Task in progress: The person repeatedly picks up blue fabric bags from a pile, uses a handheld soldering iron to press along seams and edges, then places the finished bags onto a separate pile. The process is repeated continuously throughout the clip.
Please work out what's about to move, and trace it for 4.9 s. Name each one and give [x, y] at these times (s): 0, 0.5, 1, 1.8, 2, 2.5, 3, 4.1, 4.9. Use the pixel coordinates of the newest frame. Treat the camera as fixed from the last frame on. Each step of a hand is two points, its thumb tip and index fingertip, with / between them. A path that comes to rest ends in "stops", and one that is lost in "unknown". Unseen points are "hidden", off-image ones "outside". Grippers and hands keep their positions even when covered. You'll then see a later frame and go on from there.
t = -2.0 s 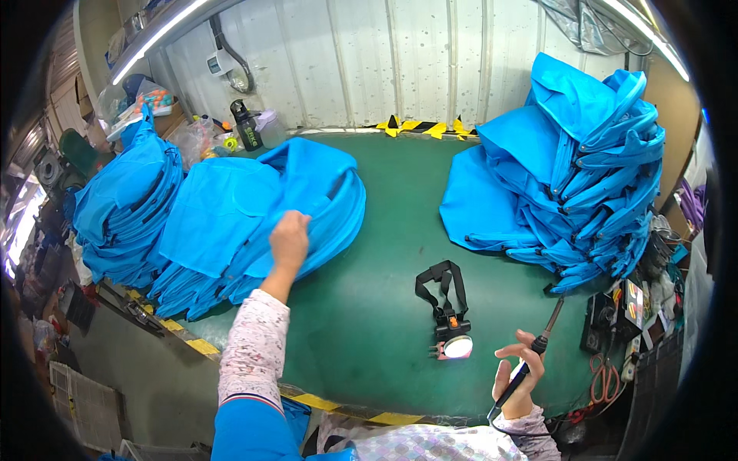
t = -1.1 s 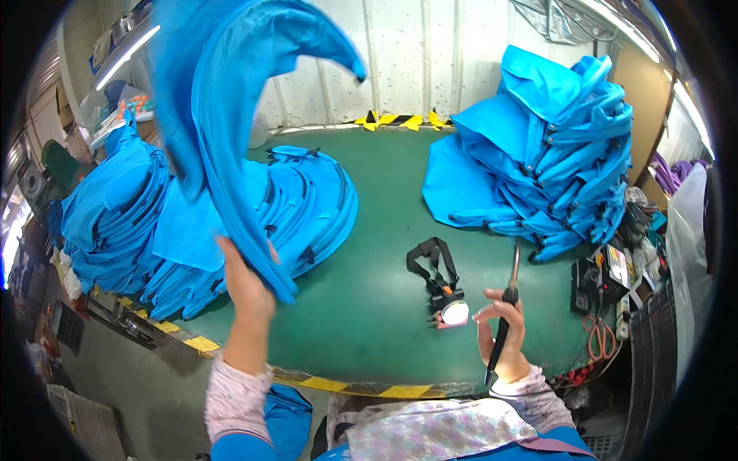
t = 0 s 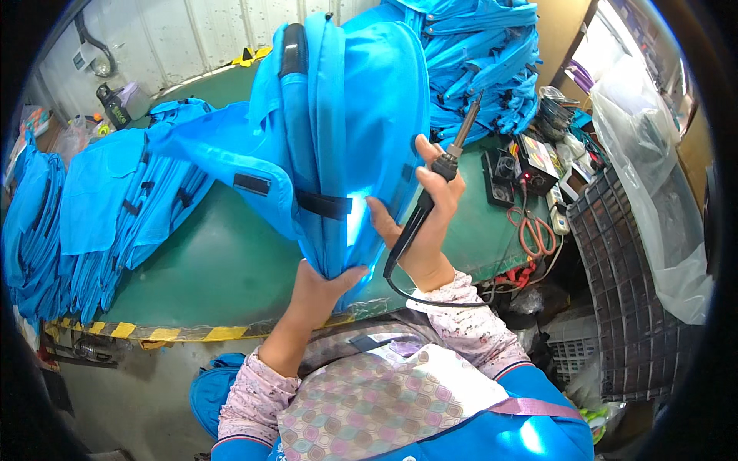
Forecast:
black soldering iron: [438, 179] [415, 315] [412, 266] [451, 265] [430, 314] [389, 325] [401, 307] [591, 143] [400, 169]
blue fabric bag with bear print: [329, 150] [311, 144] [320, 152] [324, 170] [329, 172] [323, 169] [326, 172] [338, 184] [299, 157]
left hand: [359, 265]/[352, 249] [348, 248]/[344, 238] [351, 260]/[344, 248] [331, 276]/[315, 250] [331, 266]/[319, 246] [335, 262]/[327, 254] [332, 262]/[323, 257] [91, 67]/outside [309, 253]/[308, 235]
right hand: [380, 192]/[420, 173] [387, 297]/[391, 285] [380, 280]/[378, 269] [440, 311]/[456, 255] [408, 330]/[406, 287] [365, 311]/[363, 291] [366, 289]/[363, 273] [496, 123]/[598, 116] [350, 191]/[383, 163]

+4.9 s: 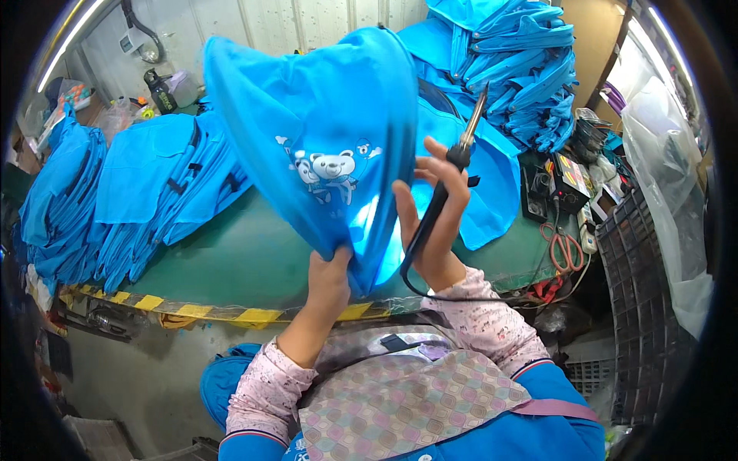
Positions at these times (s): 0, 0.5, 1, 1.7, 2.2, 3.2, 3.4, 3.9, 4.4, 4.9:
black soldering iron: [452, 171] [426, 309] [438, 307] [443, 277] [465, 99] [520, 172] [509, 179] [477, 202] [457, 117] [466, 157]
blue fabric bag with bear print: [352, 156] [361, 153] [382, 154] [390, 146] [396, 93] [447, 49] stops
blue fabric bag with bear print: [152, 168] [152, 168] [152, 168] [152, 168] [152, 168] [152, 168] [149, 170] [169, 152] [272, 141] [302, 168]
left hand: [356, 244]/[355, 229] [363, 241]/[358, 228] [353, 247]/[354, 241] [363, 240]/[352, 240] [401, 183]/[368, 129] [370, 79]/[374, 66] [184, 164]/[182, 162] [128, 138]/[117, 140] [138, 132]/[134, 143] [350, 260]/[346, 253]
right hand: [405, 187]/[438, 163] [398, 294]/[402, 279] [404, 295]/[411, 276] [398, 265]/[404, 246] [435, 95]/[474, 76] [508, 173]/[512, 162] [498, 177]/[502, 164] [453, 214]/[465, 191] [368, 157]/[464, 84] [429, 151]/[470, 129]

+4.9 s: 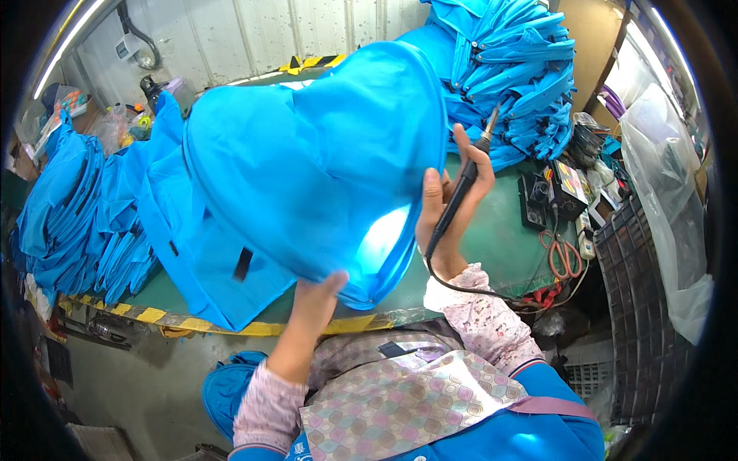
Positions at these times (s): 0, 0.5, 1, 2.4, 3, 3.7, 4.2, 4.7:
black soldering iron: [468, 173] [470, 236] [436, 301] [421, 307] [422, 303] [495, 160] [523, 146] [451, 160]
blue fabric bag with bear print: [306, 184] [318, 171] [331, 171] [353, 165] [355, 165] [385, 154] [351, 144] [359, 157]
left hand: [353, 272]/[349, 265] [384, 250]/[384, 222] [390, 246]/[384, 234] [385, 245]/[374, 232] [383, 250]/[374, 234] [362, 93]/[325, 74] [219, 16]/outside [371, 259]/[360, 226]
right hand: [432, 166]/[473, 145] [438, 234]/[454, 216] [416, 283]/[419, 269] [395, 291]/[395, 269] [399, 293]/[400, 274] [474, 160]/[497, 141] [448, 159]/[505, 138] [401, 174]/[439, 154]

